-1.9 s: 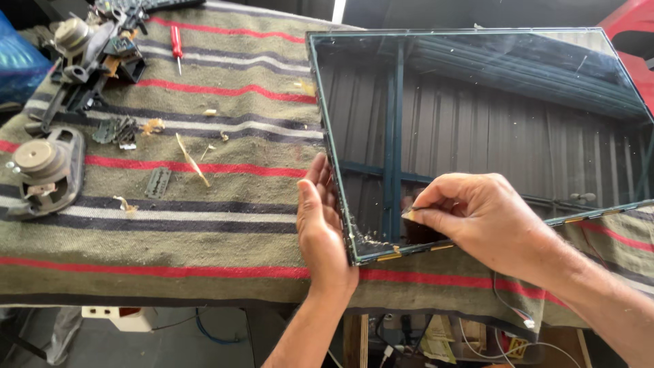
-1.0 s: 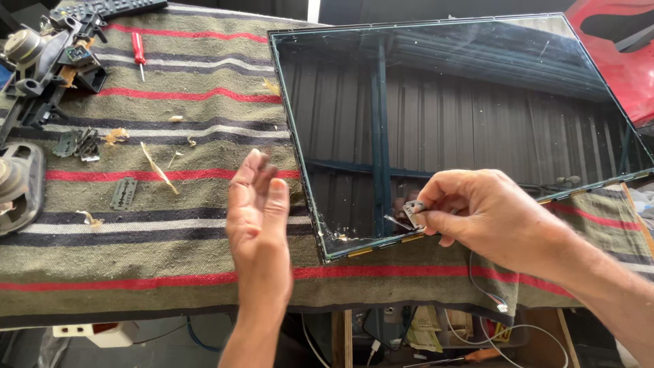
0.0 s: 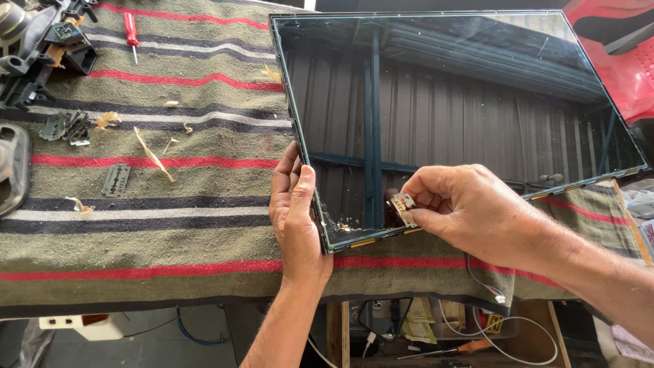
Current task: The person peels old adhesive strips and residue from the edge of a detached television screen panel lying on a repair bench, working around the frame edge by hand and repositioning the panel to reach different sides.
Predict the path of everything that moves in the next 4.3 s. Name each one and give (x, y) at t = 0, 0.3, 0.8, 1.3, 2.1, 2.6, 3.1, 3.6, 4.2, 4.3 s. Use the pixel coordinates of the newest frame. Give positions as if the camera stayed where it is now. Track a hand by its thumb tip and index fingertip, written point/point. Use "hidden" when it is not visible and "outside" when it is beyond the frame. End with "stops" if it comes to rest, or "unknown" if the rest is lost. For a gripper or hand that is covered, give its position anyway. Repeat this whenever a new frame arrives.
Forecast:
television screen panel: (448, 120) (446, 119) (446, 118) (447, 118) (460, 114) (461, 113) (468, 104) (464, 99) stops
metal razor blade: (404, 209) (403, 213) (397, 218) (391, 217) (372, 190) (347, 185) (336, 178) (338, 174) (337, 183) (338, 187)
left hand: (305, 171)/(298, 144) (306, 171)/(299, 143) (305, 172)/(299, 143) (307, 171)/(302, 142) (313, 167)/(314, 140) (319, 165)/(318, 139) (311, 144)/(315, 123) (312, 142)/(316, 122) stops
right hand: (400, 213)/(401, 210) (405, 215)/(410, 214) (401, 219)/(399, 216) (397, 220)/(391, 214) (377, 195)/(375, 198) (355, 192)/(355, 187) (343, 178)/(348, 175) (345, 179)/(345, 177) (344, 188)/(349, 180) (344, 192)/(351, 183)

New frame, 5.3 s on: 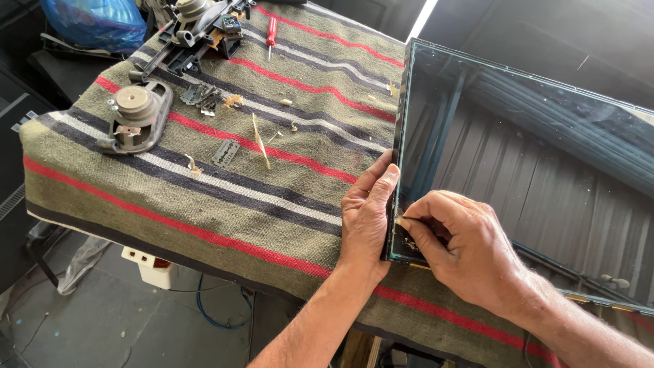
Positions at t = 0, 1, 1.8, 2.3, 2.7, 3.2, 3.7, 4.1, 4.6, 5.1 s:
metal razor blade: (400, 219) (400, 220) (387, 172) (389, 180) (391, 189) (395, 174) (395, 186) (397, 176) (398, 192) (396, 192)
left hand: (390, 169)/(395, 152) (393, 167)/(396, 149) (384, 137)/(388, 123) (386, 136)/(390, 122) (387, 136)/(391, 123) stops
right hand: (406, 227)/(414, 220) (408, 227)/(416, 223) (394, 176)/(397, 174) (394, 185)/(400, 185) (398, 196)/(404, 193) (400, 180)/(405, 177) (401, 194)/(407, 193) (402, 181)/(406, 180) (404, 197)/(409, 195) (405, 198)/(410, 194)

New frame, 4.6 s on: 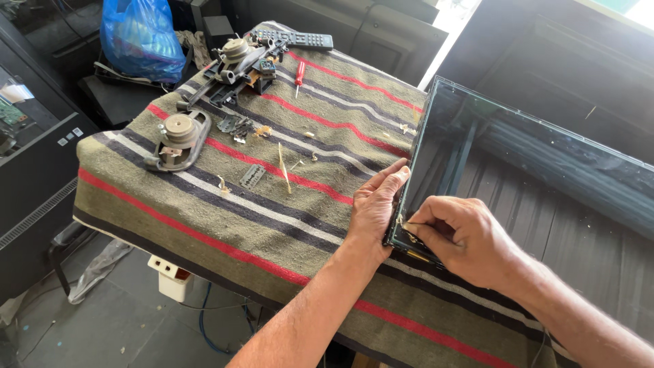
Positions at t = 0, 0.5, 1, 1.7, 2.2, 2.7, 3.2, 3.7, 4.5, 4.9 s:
metal razor blade: (407, 224) (405, 224) (408, 206) (410, 214) (405, 220) (406, 213) (410, 212) (406, 226) (409, 231) (407, 212)
right hand: (413, 229)/(417, 228) (413, 230)/(418, 226) (414, 212)/(417, 211) (417, 222)/(419, 222) (413, 229)/(418, 228) (412, 221)/(416, 222) (417, 220)/(420, 220) (414, 233)/(419, 230) (416, 236)/(422, 232) (410, 219)/(414, 219)

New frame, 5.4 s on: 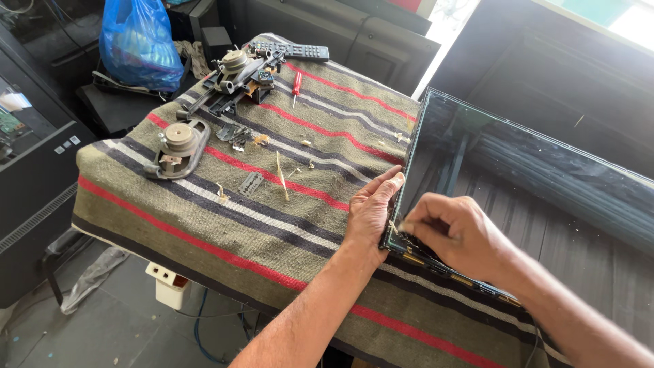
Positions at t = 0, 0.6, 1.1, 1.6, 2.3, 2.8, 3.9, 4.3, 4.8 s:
television screen panel: (561, 212) (560, 211) (559, 211) (560, 213) (558, 226) stops
metal razor blade: (403, 225) (400, 232) (398, 228) (407, 207) (419, 195) (424, 198) (442, 205) (446, 210) (441, 218)
left hand: (399, 176)/(403, 165) (400, 177)/(403, 166) (399, 177)/(402, 166) (390, 178)/(400, 171) (374, 226)/(372, 223) (362, 220)/(365, 223) (373, 221)/(367, 198) (329, 177)/(332, 166) (378, 243)/(376, 241)
right hand: (407, 230)/(411, 230) (408, 239)/(414, 237) (406, 236)/(413, 235) (411, 212)/(412, 215) (423, 198)/(416, 198) (447, 218)/(431, 189) (442, 212)/(440, 210) (446, 217)/(440, 217) (442, 227)/(437, 225)

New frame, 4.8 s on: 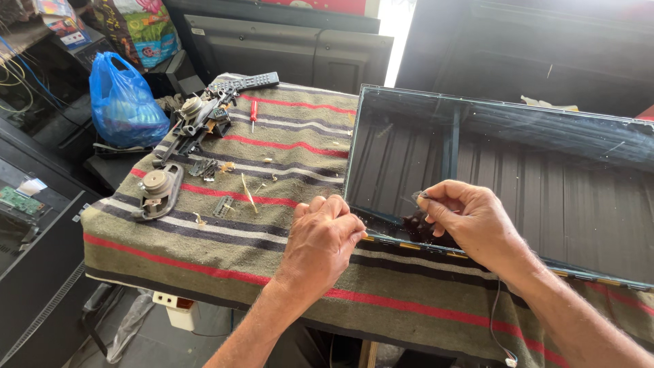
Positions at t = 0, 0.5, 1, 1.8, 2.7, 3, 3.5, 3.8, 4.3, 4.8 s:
television screen panel: (510, 179) (510, 179) (496, 174) (456, 178) (450, 176) (440, 185) (461, 180) (477, 177) (481, 176) (483, 176)
metal razor blade: (419, 197) (422, 228) (441, 220) outside (629, 246) outside (601, 277) (524, 256) (488, 258) (474, 257)
left hand: (363, 234)/(361, 232) (314, 203)/(313, 200) (337, 224)/(341, 212) (296, 232)/(294, 214) (297, 235)/(297, 217) (286, 233)/(288, 216) (299, 240)/(300, 220) (315, 237)/(318, 216) (322, 241)/(323, 218) (327, 242)/(326, 218)
right hand: (421, 205)/(418, 204) (419, 232)/(423, 237) (440, 223)/(445, 227) outside (627, 250)/(623, 248) (650, 283)/outside (593, 276)/(593, 276) (522, 257)/(523, 261) (490, 255)/(495, 255) (482, 256)/(478, 251)

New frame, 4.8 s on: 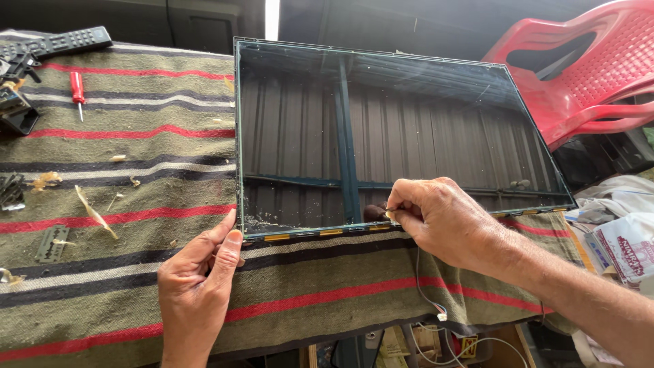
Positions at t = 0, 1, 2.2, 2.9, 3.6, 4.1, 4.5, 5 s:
television screen panel: (391, 135) (398, 135) (406, 134) (408, 132) (413, 135) (410, 132) (406, 121) (402, 120)
metal razor blade: (391, 216) (368, 216) (335, 213) (330, 213) (332, 182) (317, 186) (284, 192) (275, 198)
left hand: (238, 240)/(231, 212) (254, 234)/(249, 208) (268, 229)/(266, 205) (272, 230)/(268, 205) (269, 224)/(265, 202) (274, 226)/(261, 198) (279, 226)/(268, 200) (280, 230)/(268, 199)
right hand: (398, 213)/(394, 209) (368, 214)/(369, 210) (334, 211)/(340, 208) (330, 215)/(334, 210) (327, 189)/(334, 188) (315, 187)/(318, 190) (289, 193)/(287, 185) (282, 198)/(278, 189)

